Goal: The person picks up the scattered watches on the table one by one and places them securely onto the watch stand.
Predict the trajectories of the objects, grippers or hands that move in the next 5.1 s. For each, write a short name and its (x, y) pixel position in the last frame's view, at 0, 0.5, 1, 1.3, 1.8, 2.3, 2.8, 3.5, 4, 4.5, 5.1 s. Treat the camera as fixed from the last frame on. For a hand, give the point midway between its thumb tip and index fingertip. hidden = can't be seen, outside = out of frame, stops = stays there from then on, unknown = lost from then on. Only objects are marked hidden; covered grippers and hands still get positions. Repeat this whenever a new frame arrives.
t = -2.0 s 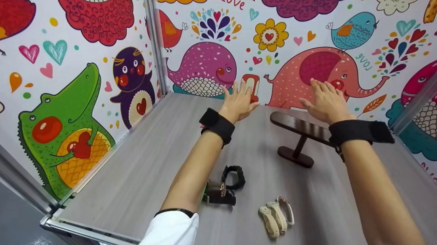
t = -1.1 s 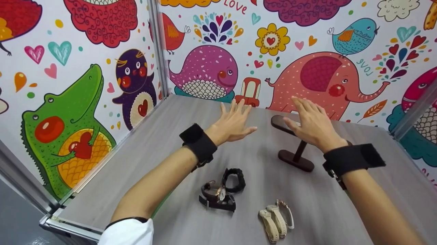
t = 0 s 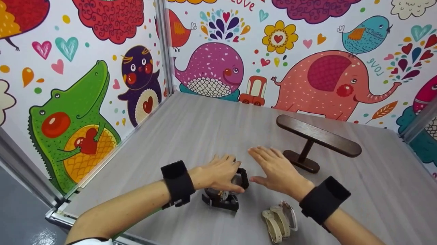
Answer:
chunky black watch: (242, 179) (242, 179) (246, 173) (257, 163) (282, 156) (312, 153) (365, 150) (355, 147) (328, 137) (320, 135) (323, 136)
left hand: (242, 179) (238, 184) (243, 178) (252, 168) (274, 160) (286, 136) (291, 128) (290, 133) (289, 133) (289, 133) (294, 147)
right hand: (249, 168) (243, 181) (246, 175) (254, 165) (276, 160) (306, 157) (358, 154) (349, 151) (324, 141) (316, 137) (285, 205)

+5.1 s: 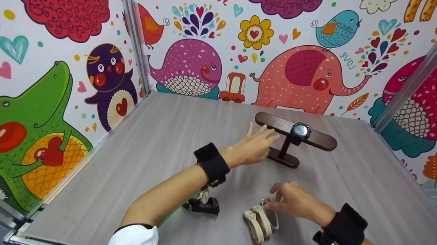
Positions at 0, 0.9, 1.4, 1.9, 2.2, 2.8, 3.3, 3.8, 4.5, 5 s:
white-strap watch with white dial: (271, 213) (278, 182) (280, 165) (277, 163) (277, 164) (282, 162) (283, 163) (294, 159) (342, 150) (340, 143)
left hand: (273, 144) (274, 171) (277, 167) (278, 158) (280, 158) (283, 158) (286, 154) (273, 137) (268, 127) (267, 129)
right hand: (267, 204) (279, 180) (283, 166) (279, 166) (279, 168) (281, 167) (284, 164) (292, 161) (339, 155) (338, 147)

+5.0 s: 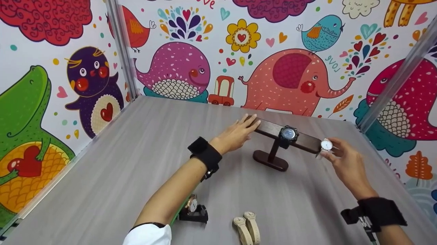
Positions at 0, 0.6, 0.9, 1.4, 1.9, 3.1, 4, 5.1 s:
white-strap watch with white dial: (326, 146) (315, 142) (307, 141) (302, 139) stops
beige watch: (253, 225) (253, 225) (253, 225) (253, 225) (253, 225) (252, 222) (262, 217) (329, 164)
left hand: (256, 132) (256, 132) (255, 133) (255, 133) (261, 150) (245, 234) (250, 218) (256, 126)
right hand: (325, 149) (313, 147) (306, 145) (300, 143) (280, 166) (246, 224) (261, 218) (324, 168)

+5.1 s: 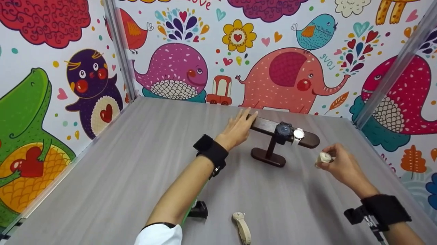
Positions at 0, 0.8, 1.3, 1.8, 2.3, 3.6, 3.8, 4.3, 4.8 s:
beige watch: (324, 159) (318, 140) (316, 140) (313, 139) stops
beige watch: (241, 226) (241, 226) (241, 226) (241, 226) (241, 226) (241, 226) (241, 226) (243, 225) (242, 212)
left hand: (253, 124) (252, 125) (253, 126) (253, 125) (253, 124) (241, 209) (234, 223) (237, 224) (239, 216)
right hand: (320, 163) (312, 144) (309, 143) (305, 142) (303, 142) (240, 216) (237, 223) (237, 227) (238, 208)

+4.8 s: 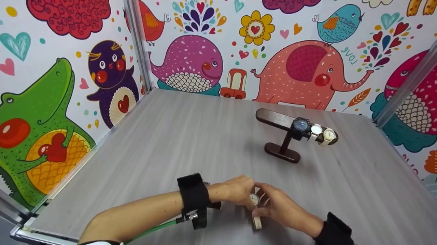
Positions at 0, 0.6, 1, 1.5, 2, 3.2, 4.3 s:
beige watch: (255, 206) (243, 152) (244, 123) (256, 111) (260, 112) (271, 117) (289, 120)
left hand: (252, 209) (241, 156) (241, 126) (255, 115) (263, 118) (275, 119) (287, 120)
right hand: (251, 202) (296, 155) (335, 139) (330, 144) stops

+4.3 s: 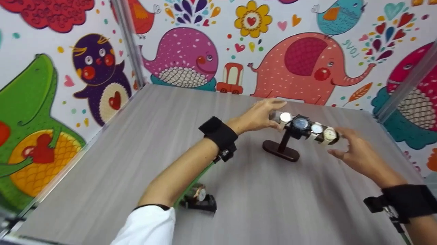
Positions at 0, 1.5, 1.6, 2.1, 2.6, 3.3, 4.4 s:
rose-gold watch with dark strap: (199, 194) (199, 194) (199, 194) (196, 194) (204, 172) (234, 126) (258, 111)
left hand: (283, 119) (202, 190) (202, 193) (197, 200) (203, 178) (235, 131) (260, 115)
right hand: (330, 142) (204, 188) (204, 192) (200, 197) (226, 174) (321, 135) (326, 144)

